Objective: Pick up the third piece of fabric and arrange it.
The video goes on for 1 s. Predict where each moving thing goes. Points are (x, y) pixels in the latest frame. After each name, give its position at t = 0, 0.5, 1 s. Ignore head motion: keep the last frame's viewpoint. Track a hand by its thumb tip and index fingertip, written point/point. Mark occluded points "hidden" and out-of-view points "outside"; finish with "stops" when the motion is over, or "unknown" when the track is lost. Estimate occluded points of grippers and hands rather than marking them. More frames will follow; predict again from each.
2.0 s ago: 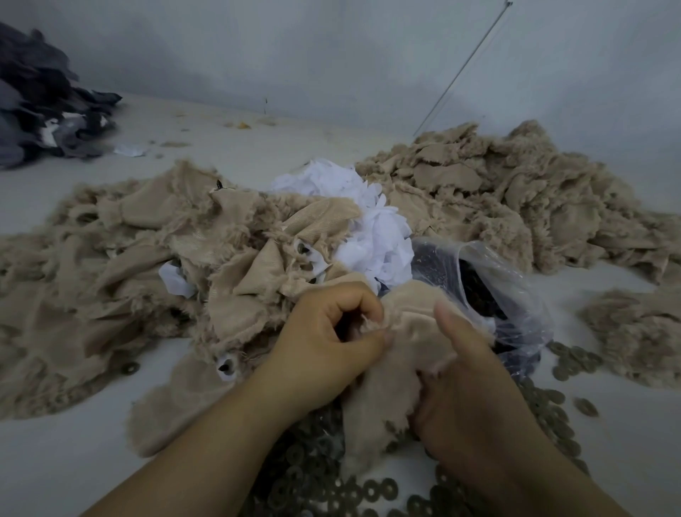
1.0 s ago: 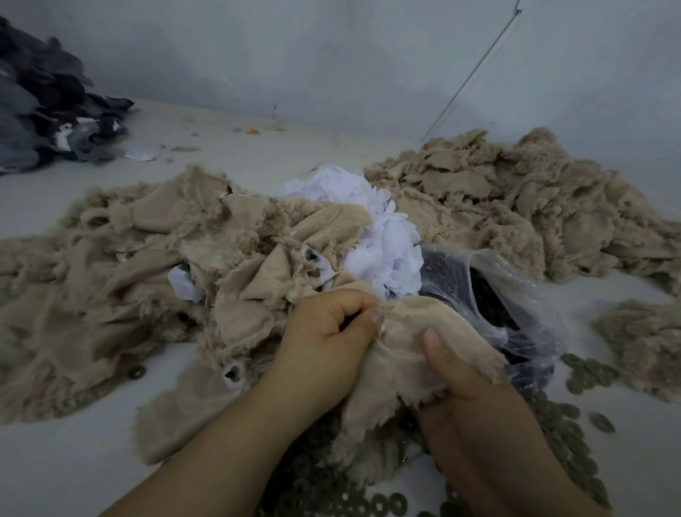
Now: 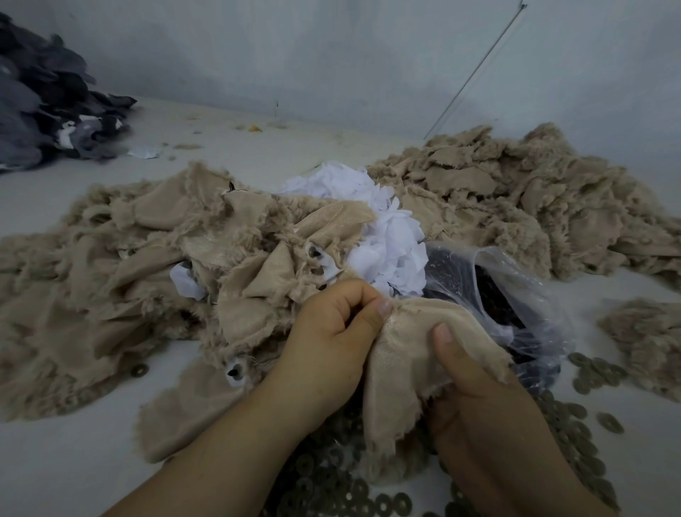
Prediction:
tan furry fabric piece: (410, 362) (422, 367) (421, 372)
left hand: (387, 298)/(388, 331) (409, 314)/(401, 346) (407, 311)/(395, 349)
right hand: (440, 325)/(412, 308) (415, 335)/(378, 322) (411, 346)/(363, 334)

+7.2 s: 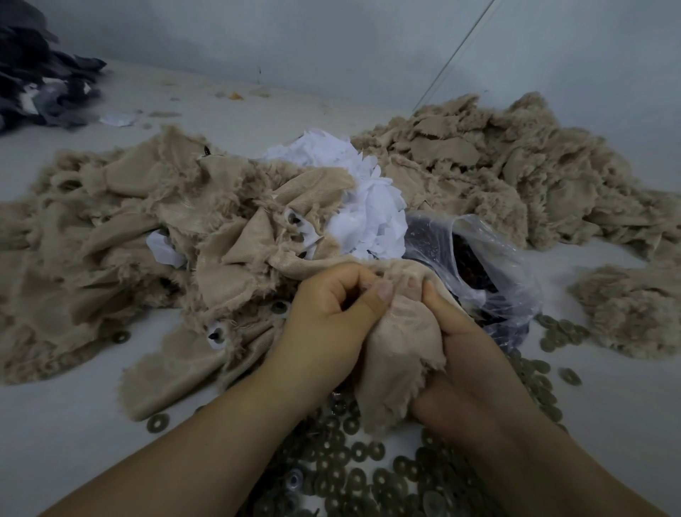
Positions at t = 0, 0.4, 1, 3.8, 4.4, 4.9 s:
tan furry fabric piece: hidden hidden hidden hidden (474, 313) (453, 323)
crumpled tan furry fabric piece: (633, 323) (633, 323) (633, 323) (633, 323) (633, 323) (678, 336)

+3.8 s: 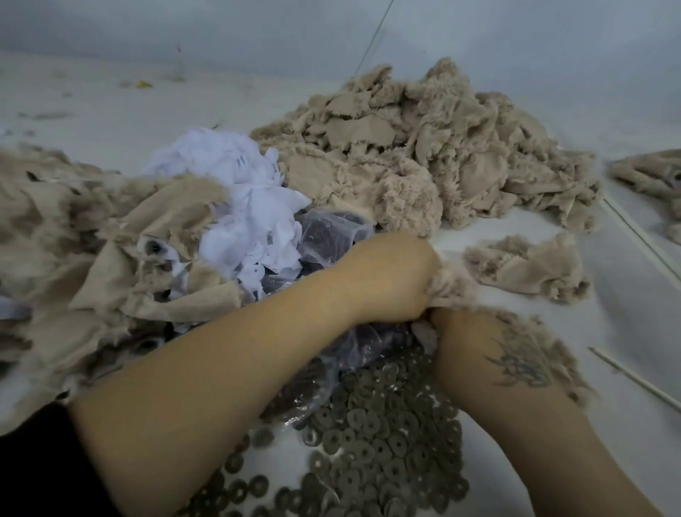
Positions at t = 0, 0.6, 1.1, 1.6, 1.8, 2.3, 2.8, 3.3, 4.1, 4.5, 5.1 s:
tan furry fabric piece: hidden (356, 325) (342, 334) (342, 336) (312, 347) (303, 332) (260, 353) (262, 351) (272, 336) (258, 333) (244, 343)
clear plastic bag of dark parts: hidden hidden hidden (350, 285) (295, 278) stops
crumpled tan furry fabric piece: (548, 352) (548, 352) (566, 381) (601, 438) (601, 438) (601, 438) (601, 438) (601, 438) (601, 438) hidden hidden

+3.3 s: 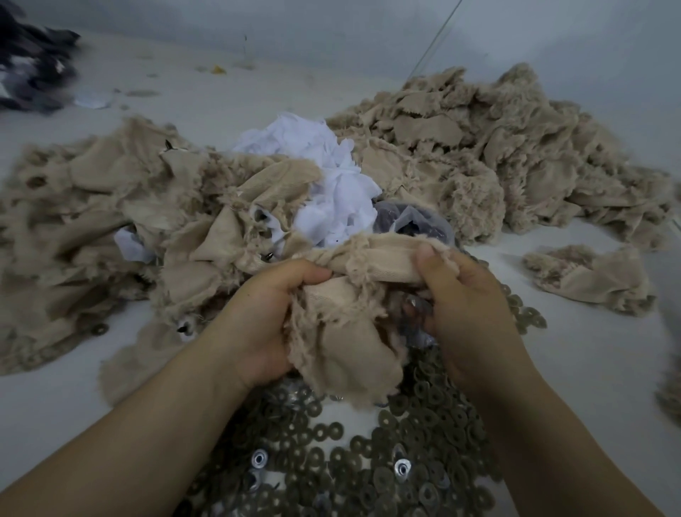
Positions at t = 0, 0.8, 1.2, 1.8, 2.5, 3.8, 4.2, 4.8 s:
tan furry fabric piece: (351, 314) (362, 303) (359, 296) (346, 303) (331, 320) (329, 298) (334, 298) (336, 298)
clear plastic bag of dark parts: (415, 232) (415, 232) (415, 232) (415, 232) (415, 232) (413, 267) stops
left hand: (334, 286)/(356, 275) (326, 328)/(344, 295) (361, 285)/(320, 309) (332, 272)/(313, 310) (306, 279)/(293, 325) (300, 263)/(300, 299) (308, 263)/(306, 300) (310, 265)/(308, 302)
right hand: (421, 241)/(401, 259) (412, 254)/(375, 248) (365, 287)/(344, 277) (347, 296)/(317, 292) (322, 298)/(293, 292) (423, 280)/(421, 267) (424, 277)/(420, 268) (415, 261)/(411, 256)

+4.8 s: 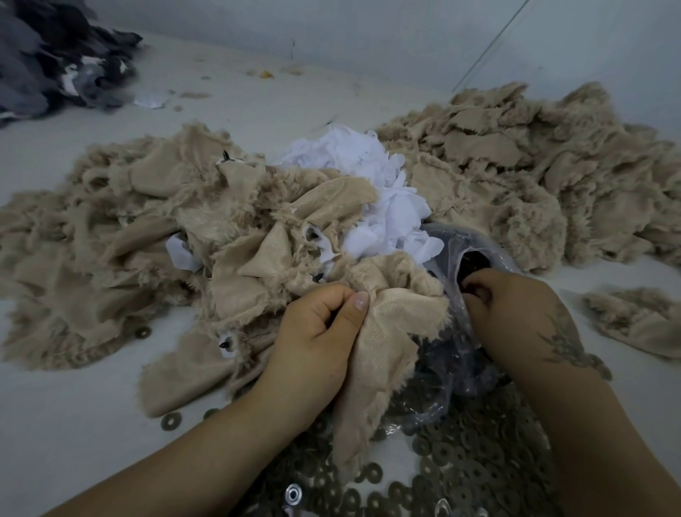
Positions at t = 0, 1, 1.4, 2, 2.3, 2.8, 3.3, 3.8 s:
tan furry fabric piece: (385, 330) (396, 328) (392, 331) (390, 342) (391, 344) (392, 345) (395, 342) (396, 339)
clear plastic bag of dark parts: (466, 296) (486, 306) stops
left hand: (362, 292)/(354, 329) (395, 309)/(376, 317) (390, 322)/(371, 324) (384, 316)/(372, 325) (385, 317)/(373, 324) (377, 319)/(374, 330) (376, 316)/(371, 334) (378, 326)/(373, 342)
right hand: (465, 292)/(460, 285) (395, 315)/(371, 303) (382, 320)/(370, 311) (389, 304)/(370, 299) (393, 303)/(375, 296) (396, 303)/(380, 295) (398, 299)/(388, 294) (395, 299)/(382, 296)

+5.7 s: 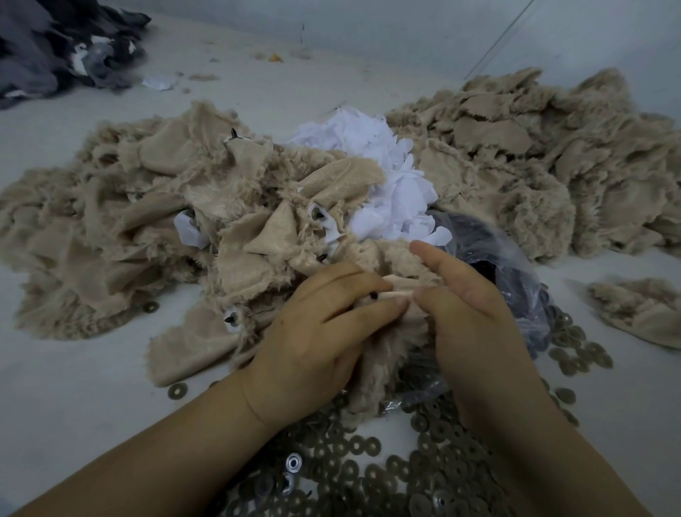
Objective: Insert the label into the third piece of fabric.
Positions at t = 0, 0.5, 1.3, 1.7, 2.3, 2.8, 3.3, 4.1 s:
tan furry fabric piece: (392, 320) (393, 326) (395, 335) (393, 340) (390, 342) (385, 345) (383, 352) (370, 346)
small black plastic stud: (373, 295) (378, 300) (384, 307) (387, 310) (389, 308) hidden hidden hidden
olive round washer: hidden hidden hidden hidden (401, 292) (392, 314) (392, 323) hidden

